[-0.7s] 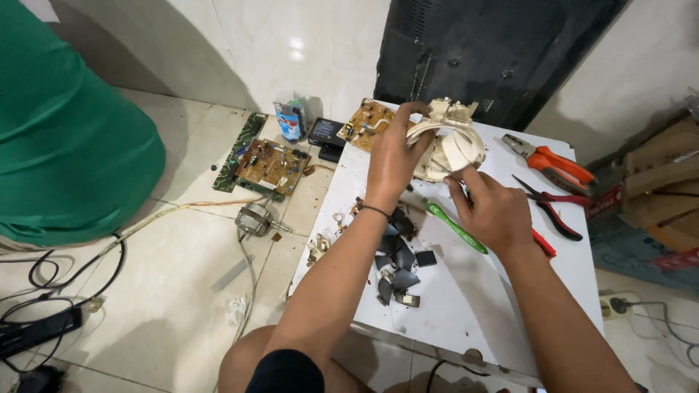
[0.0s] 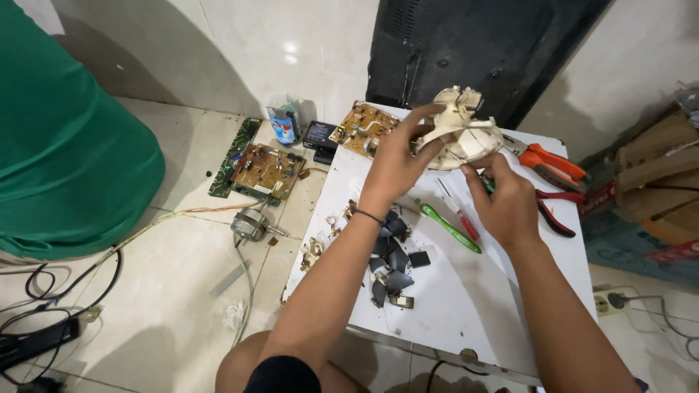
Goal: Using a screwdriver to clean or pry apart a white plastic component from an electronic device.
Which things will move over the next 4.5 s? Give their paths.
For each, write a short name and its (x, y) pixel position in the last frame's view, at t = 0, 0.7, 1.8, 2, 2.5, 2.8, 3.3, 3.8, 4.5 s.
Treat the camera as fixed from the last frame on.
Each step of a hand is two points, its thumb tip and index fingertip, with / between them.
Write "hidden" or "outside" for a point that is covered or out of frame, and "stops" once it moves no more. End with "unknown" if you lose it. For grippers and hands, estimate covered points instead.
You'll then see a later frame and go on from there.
screwdriver with green and black handle: (486, 181) (500, 175) (480, 192) (478, 191) (479, 189) (480, 188) (481, 187) (477, 184) (487, 168)
left hand: (447, 141)/(443, 108) (465, 154)/(455, 97) (431, 129)/(429, 117) (447, 138)/(448, 121) (450, 151)/(445, 130) (454, 153)/(446, 136) (449, 151)/(447, 135) (451, 144)/(449, 133) (434, 132)/(439, 135)
right hand: (464, 169)/(477, 168) (485, 161)/(485, 158) (470, 166)/(461, 152) (469, 168)/(458, 150) (471, 170)/(460, 153) (473, 170)/(464, 153) (469, 166)/(461, 154) (468, 165)/(462, 154) (481, 162)/(483, 161)

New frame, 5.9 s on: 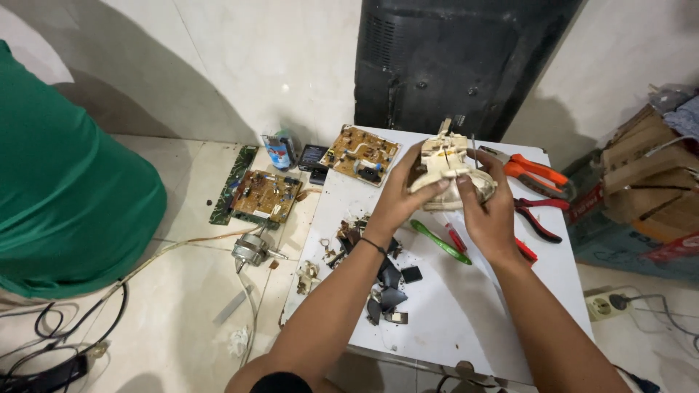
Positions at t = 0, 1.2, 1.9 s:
left hand: (447, 187)/(433, 142) (444, 171)/(444, 178) (454, 166)/(455, 174)
right hand: (463, 178)/(472, 156) (488, 172)/(474, 182) (469, 174)/(458, 181)

